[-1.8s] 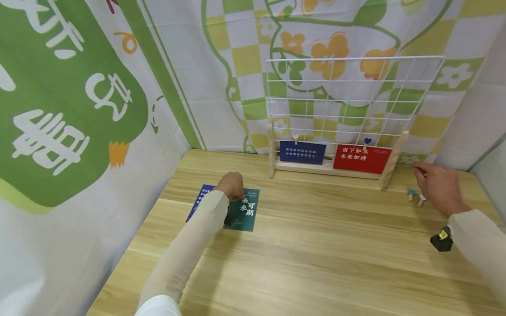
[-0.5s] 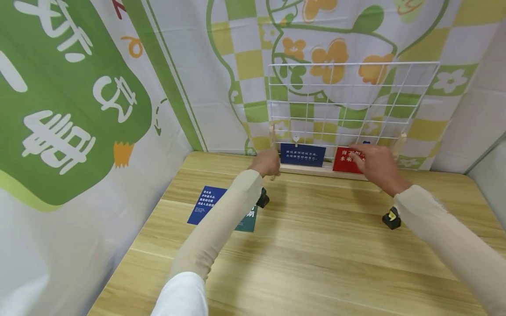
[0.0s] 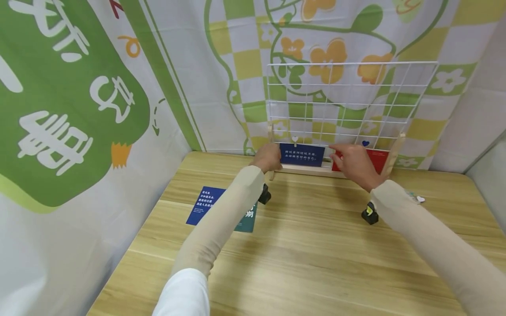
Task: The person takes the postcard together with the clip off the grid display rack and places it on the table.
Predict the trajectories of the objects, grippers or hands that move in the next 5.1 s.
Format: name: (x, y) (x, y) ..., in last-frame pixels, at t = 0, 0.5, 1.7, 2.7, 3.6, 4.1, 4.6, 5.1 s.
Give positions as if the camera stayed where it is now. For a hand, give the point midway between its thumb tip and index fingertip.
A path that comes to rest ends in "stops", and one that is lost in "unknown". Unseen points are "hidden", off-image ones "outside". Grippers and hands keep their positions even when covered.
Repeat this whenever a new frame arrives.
blue postcard with two lines of text: (301, 155) (301, 155) (296, 154) stops
left hand: (273, 165) (274, 158) (275, 151) (273, 142) stops
right hand: (321, 151) (304, 146) (287, 139) (288, 144) (286, 141) stops

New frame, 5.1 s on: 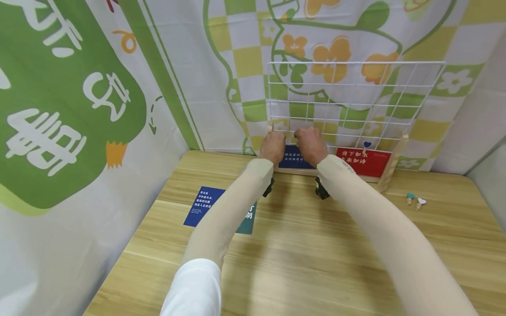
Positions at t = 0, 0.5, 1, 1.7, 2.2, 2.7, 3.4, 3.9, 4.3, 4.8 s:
blue postcard with two lines of text: (295, 157) (298, 157) (299, 157) (296, 163) (293, 167) (288, 170) (280, 181) (278, 187) (278, 192) (279, 195)
pale pink heart clip: hidden hidden (314, 142) (331, 144) (352, 154) (373, 160) (401, 170) (423, 181) (439, 191) (440, 203)
left hand: (273, 144) (273, 141) (271, 143) (265, 150) (260, 161) (253, 169) (248, 182) (246, 190) (247, 198) (251, 203)
right hand: (290, 139) (294, 136) (305, 136) (323, 139) (343, 148) (363, 155) (391, 164) (413, 175) (429, 185) (432, 196)

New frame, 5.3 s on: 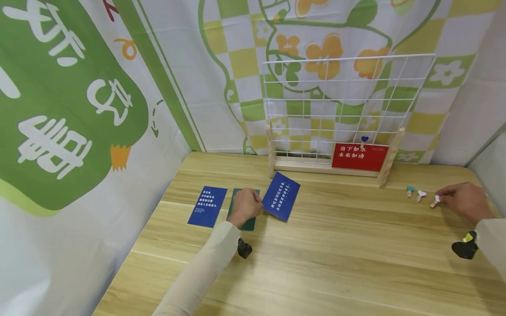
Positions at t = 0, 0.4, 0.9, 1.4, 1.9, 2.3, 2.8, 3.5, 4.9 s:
blue postcard with two lines of text: (281, 196) (281, 200) (278, 207) (278, 213) (278, 213) (278, 213) (287, 218) stops
left hand: (253, 203) (253, 208) (253, 220) (254, 227) (253, 229) (253, 230) (257, 218) (272, 188) (314, 164)
right hand: (428, 194) (427, 194) (426, 196) (426, 196) (427, 196) (429, 196) (432, 188) (408, 167) (358, 139)

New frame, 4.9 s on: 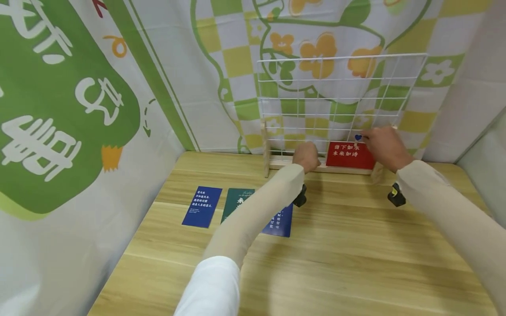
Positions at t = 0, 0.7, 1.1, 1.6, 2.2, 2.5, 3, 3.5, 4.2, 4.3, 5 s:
red postcard: (351, 155) (349, 155) (350, 155) (350, 155) (350, 156) (351, 156) (351, 157) (350, 158) (347, 160) (345, 161) (338, 164)
dark blue heart clip: (358, 139) hidden hidden hidden hidden hidden hidden hidden (358, 139) (359, 139) (376, 135)
left hand: (309, 163) (312, 158) (315, 157) (316, 153) (316, 153) (315, 152) (316, 152) (315, 154) (311, 153) (309, 153) (305, 150)
right hand: (352, 138) (347, 142) (348, 142) (350, 142) (349, 141) (348, 141) (346, 140) (348, 139) (352, 136) (353, 136) (368, 133)

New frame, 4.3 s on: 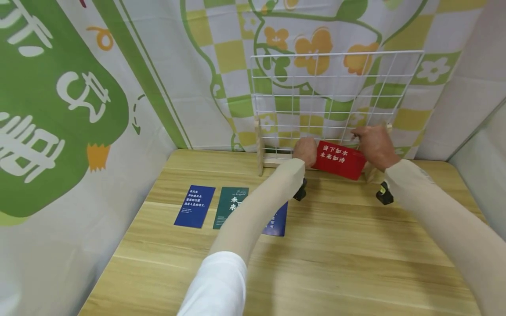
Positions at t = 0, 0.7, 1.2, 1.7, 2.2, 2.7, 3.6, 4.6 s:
red postcard: (340, 160) (332, 163) (328, 171) (328, 182) (327, 195) (324, 203) (322, 213) (321, 216)
dark blue heart clip: (353, 137) (371, 135) (390, 136) (395, 148) (398, 166) (390, 175) (385, 181) (383, 182)
left hand: (304, 152) (300, 149) (299, 152) (303, 160) (303, 170) (311, 173) (318, 183) (320, 187)
right hand: (348, 134) (363, 132) (379, 133) (387, 144) (386, 162) (378, 170) (375, 176) (372, 177)

